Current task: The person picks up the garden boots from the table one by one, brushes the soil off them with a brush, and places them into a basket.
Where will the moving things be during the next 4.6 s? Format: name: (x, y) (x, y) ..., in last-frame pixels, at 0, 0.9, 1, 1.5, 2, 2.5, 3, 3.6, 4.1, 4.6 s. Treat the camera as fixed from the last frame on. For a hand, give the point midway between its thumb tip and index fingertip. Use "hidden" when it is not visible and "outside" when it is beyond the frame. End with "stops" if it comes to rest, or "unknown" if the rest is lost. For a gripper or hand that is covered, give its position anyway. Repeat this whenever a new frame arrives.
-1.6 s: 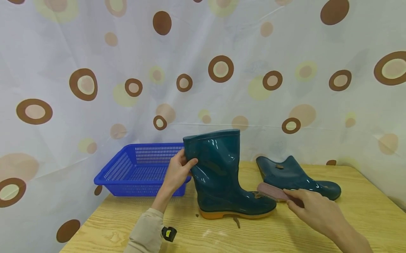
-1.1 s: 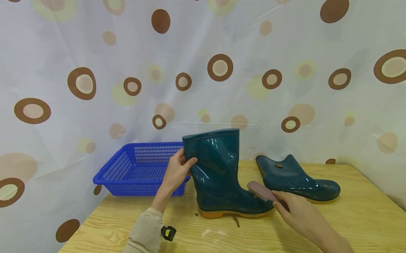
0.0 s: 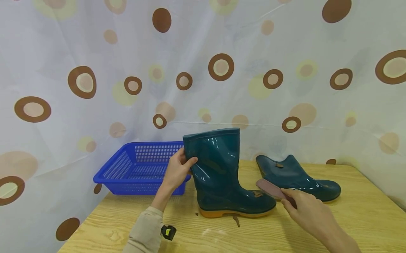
pink scrub brush: (275, 192) (272, 197) (272, 197) (272, 195) (268, 198) (272, 197) (266, 198) stops
right hand: (281, 193) (280, 204) (281, 204) (280, 202) (276, 207) (281, 206) (275, 206) stops

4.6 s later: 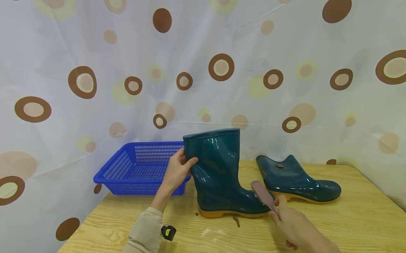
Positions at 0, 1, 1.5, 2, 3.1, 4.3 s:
pink scrub brush: (266, 197) (265, 197) (271, 196) (269, 191) (275, 190) (273, 192)
right hand: (274, 208) (273, 203) (278, 201) (276, 196) stops

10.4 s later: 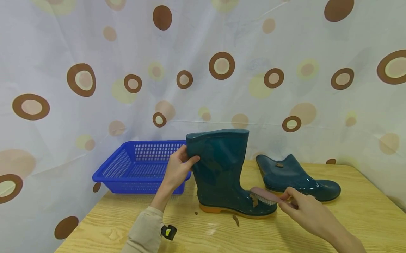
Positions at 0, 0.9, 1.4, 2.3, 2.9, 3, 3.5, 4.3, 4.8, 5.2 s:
dark teal rubber boot: (223, 178) (222, 176) (213, 169) (210, 173) (211, 173) (211, 173) (211, 173) (214, 176) (216, 179) (232, 172)
pink scrub brush: (271, 197) (268, 188) (268, 189) (265, 191) (265, 191) (265, 191) (264, 193) (265, 193) (269, 188) (276, 184)
left hand: (204, 152) (202, 150) (197, 147) (202, 153) (197, 153) (194, 152) (195, 155) (201, 162) (214, 152) (247, 141)
right hand: (278, 200) (275, 191) (275, 191) (272, 193) (272, 194) (272, 194) (270, 195) (272, 194) (276, 190) (282, 186)

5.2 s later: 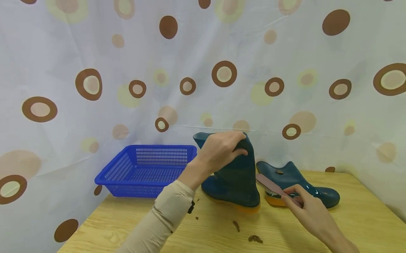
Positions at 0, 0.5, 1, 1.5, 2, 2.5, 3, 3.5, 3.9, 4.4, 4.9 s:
dark teal rubber boot: (235, 176) (246, 181) (244, 183) (240, 184) (240, 184) (241, 183) (242, 183) (241, 182) stops
pink scrub brush: (277, 189) (285, 188) (292, 177) (289, 176) (288, 176) (296, 172) (304, 167) (301, 160) (288, 161) (271, 167) (264, 174)
left hand: (250, 146) (273, 153) (263, 150) (239, 146) (227, 143) (233, 141) (236, 142) (236, 143) (233, 144) (231, 149) (230, 153)
right hand: (282, 191) (287, 187) (296, 180) (296, 181) (295, 181) (301, 178) (311, 174) (308, 168) (296, 168) (281, 174) (273, 180)

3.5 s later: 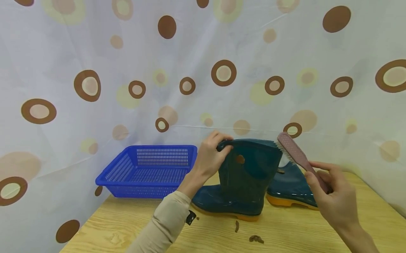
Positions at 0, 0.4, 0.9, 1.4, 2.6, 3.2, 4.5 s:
pink scrub brush: (301, 160) (289, 161) (271, 167) (265, 174) (267, 171) (265, 174) (268, 171)
left hand: (236, 142) (233, 144) (230, 149) (230, 153) (229, 152) (227, 150) (226, 154)
right hand: (309, 168) (297, 168) (282, 174) (274, 180) (277, 178) (274, 179) (278, 179)

